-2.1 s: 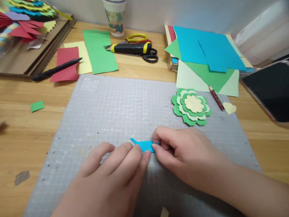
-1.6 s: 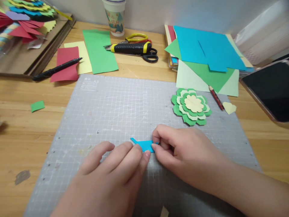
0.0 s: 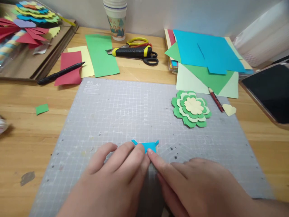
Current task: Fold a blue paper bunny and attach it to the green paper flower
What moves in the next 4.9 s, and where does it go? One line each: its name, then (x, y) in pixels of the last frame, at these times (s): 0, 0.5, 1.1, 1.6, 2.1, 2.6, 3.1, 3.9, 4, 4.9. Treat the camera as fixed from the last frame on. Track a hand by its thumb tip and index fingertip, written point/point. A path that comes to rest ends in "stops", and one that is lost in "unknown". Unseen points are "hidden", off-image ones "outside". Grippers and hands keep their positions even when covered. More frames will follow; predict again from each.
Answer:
blue folded paper bunny: (146, 148) (147, 147) (146, 148) (148, 148) (151, 148) (158, 157) (153, 159) (155, 166) (155, 165) (153, 164)
left hand: (139, 176)/(147, 160) (137, 176)/(150, 159) (135, 176)/(150, 159) (137, 156)/(143, 152) (139, 152)/(138, 155) (150, 185)/(159, 160) (144, 173)/(165, 177) (146, 179)/(167, 188) (147, 180)/(169, 186) (156, 167)/(145, 172)
right hand: (168, 177)/(150, 154) (172, 161)/(158, 142) (171, 174)/(155, 158) (165, 164)/(165, 174) (160, 151)/(167, 152) (156, 154)/(159, 170) (153, 165)/(161, 176) (160, 182)/(162, 184) (159, 180)/(162, 183) (153, 171)/(163, 187)

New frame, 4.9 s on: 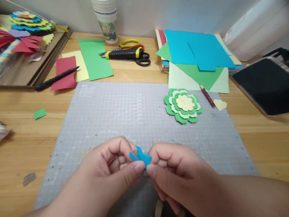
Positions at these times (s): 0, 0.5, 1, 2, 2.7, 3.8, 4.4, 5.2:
blue folded paper bunny: (144, 159) (140, 158) (138, 156) (144, 166) (142, 172) (144, 159) (144, 167) (146, 168)
left hand: (145, 162)/(135, 167) (145, 157)/(134, 146) (143, 156)/(135, 145) (158, 178)/(141, 173) (149, 176)/(138, 176) (149, 159)/(139, 162) (147, 166)/(129, 172) (147, 169)/(132, 175)
right hand: (144, 166)/(154, 180) (142, 168)/(150, 178) (141, 161)/(146, 168) (144, 170)/(151, 170) (139, 179)/(150, 177) (140, 167)/(151, 173) (140, 175)/(156, 182) (147, 175)/(156, 176)

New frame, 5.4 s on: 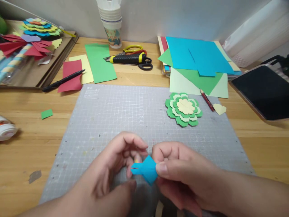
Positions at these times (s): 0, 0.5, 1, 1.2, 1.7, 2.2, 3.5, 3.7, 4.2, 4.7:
blue folded paper bunny: (148, 169) (143, 165) (143, 166) (144, 174) (149, 180) (143, 167) (145, 168) (145, 167) (146, 168) (148, 172)
left hand: (143, 176)/(148, 157) (147, 166)/(141, 170) (146, 168)/(145, 167) (146, 168)/(143, 178) (141, 159)/(133, 172) (144, 162)/(137, 172) (143, 157)/(134, 175) (142, 153)/(138, 172) (148, 165)/(139, 175) (152, 169)/(140, 180)
right hand: (153, 173)/(159, 178) (146, 181)/(156, 189) (148, 173)/(156, 179) (149, 180)/(159, 188) (151, 176)/(163, 178) (143, 181)/(156, 181) (144, 176)/(157, 183) (144, 176)/(158, 182) (144, 173)/(159, 183) (148, 172)/(158, 190)

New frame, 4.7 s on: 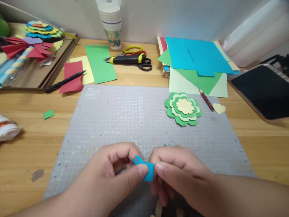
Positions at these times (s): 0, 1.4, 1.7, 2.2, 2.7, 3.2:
blue folded paper bunny: (147, 171) (153, 195) (144, 196) (146, 161) (147, 158) (149, 156)
right hand: (148, 170)/(157, 188) (165, 195)/(159, 209) (157, 192)/(156, 202) (143, 170)/(152, 178) (143, 166)/(150, 171) (144, 169)/(154, 171)

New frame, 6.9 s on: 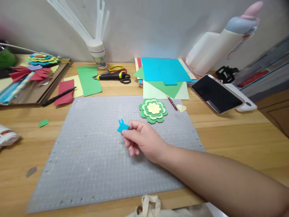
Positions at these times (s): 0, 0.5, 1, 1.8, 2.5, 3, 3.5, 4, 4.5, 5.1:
blue folded paper bunny: (123, 127) (123, 127) (120, 131) (122, 135) stops
right hand: (121, 133)/(128, 136) (121, 132)/(128, 135) (118, 137)/(125, 140) (119, 141)/(126, 146) (120, 141)/(127, 145) (122, 140)/(128, 145) (123, 141)/(127, 146) (123, 141)/(127, 145) (122, 140)/(125, 144) (121, 138)/(126, 146)

